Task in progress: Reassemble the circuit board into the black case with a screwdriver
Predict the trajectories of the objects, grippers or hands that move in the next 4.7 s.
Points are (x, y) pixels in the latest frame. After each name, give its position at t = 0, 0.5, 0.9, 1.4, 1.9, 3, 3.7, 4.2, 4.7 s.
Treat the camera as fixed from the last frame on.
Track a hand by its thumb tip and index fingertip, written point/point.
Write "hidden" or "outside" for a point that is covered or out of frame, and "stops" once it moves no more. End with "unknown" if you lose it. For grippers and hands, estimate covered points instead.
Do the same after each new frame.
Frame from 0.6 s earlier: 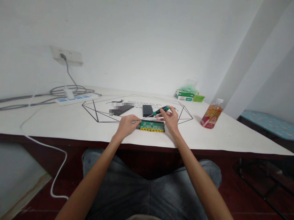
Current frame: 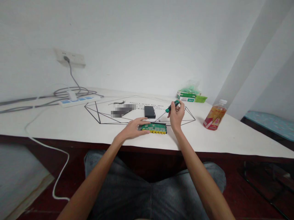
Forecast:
green and black screwdriver: (170, 108) (162, 107) (162, 107) (161, 107) stops
right hand: (173, 102)/(175, 102) (159, 104)/(164, 96) (159, 105)/(162, 96) (159, 106)/(161, 98) (159, 106)/(160, 95) (158, 106)/(160, 95) (159, 106)/(162, 95) (156, 108)/(162, 95) (156, 108)/(163, 95)

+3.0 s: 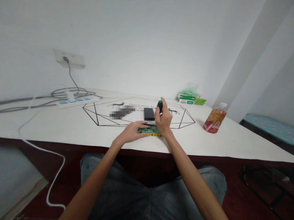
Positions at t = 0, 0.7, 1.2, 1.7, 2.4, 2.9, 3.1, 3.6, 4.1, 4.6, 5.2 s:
right hand: (158, 109)/(161, 97) (159, 108)/(162, 97) (156, 110)/(163, 97) (157, 110)/(163, 97) (158, 109)/(163, 97) (158, 109)/(168, 97) (158, 109)/(164, 97) stops

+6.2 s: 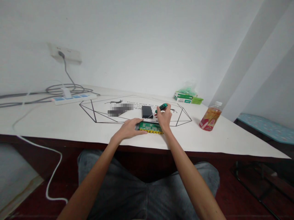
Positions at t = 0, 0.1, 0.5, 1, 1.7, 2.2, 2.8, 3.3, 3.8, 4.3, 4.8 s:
left hand: (147, 133)/(144, 121) (147, 133)/(144, 121) (147, 132)/(144, 121) (140, 120)/(140, 120) (138, 121)/(140, 123) (138, 122)/(140, 123) (138, 121)/(140, 122) (138, 121)/(141, 122) (138, 122)/(141, 123) (139, 122)/(141, 123) (146, 128)/(144, 121)
right hand: (158, 106)/(163, 104) (157, 107)/(162, 105) (157, 107)/(162, 106) (158, 105)/(164, 107) (155, 105)/(161, 107) (155, 105)/(161, 107) (156, 105)/(162, 107) (155, 106)/(162, 107) (156, 105)/(162, 107) (155, 106)/(161, 107) (160, 104)/(168, 100)

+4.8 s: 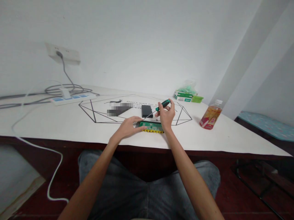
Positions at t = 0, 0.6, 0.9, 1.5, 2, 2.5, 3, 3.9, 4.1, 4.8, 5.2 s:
green and black screwdriver: (160, 107) (169, 103) stops
right hand: (159, 102)/(167, 99) (167, 102)/(174, 96) (166, 103)/(173, 96) (164, 104)/(171, 96) (164, 104)/(170, 96) (165, 104)/(168, 95) (165, 104)/(171, 93) (166, 104)/(170, 94) (165, 104)/(170, 95) (166, 105)/(172, 94) (168, 104)/(172, 94)

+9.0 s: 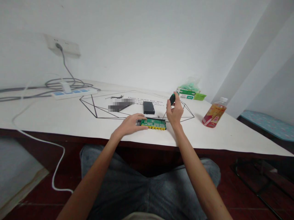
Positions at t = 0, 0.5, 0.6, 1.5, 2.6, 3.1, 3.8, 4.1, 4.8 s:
green and black screwdriver: (171, 101) (171, 102) (171, 101) (170, 100) (162, 106) (160, 107) stops
left hand: (148, 127)/(147, 121) (148, 127)/(147, 121) (148, 127)/(147, 121) (148, 127)/(147, 121) (148, 127)/(147, 119) (148, 127)/(147, 120) (141, 117)/(141, 116) (141, 118)/(142, 118) (141, 117)/(142, 119)
right hand: (169, 101)/(174, 91) (168, 101)/(175, 91) (169, 101)/(175, 90) (168, 102)/(173, 91) (159, 104)/(166, 103) (156, 106)/(163, 104) (160, 102)/(167, 101) (159, 102)/(166, 102) (158, 103)/(164, 103)

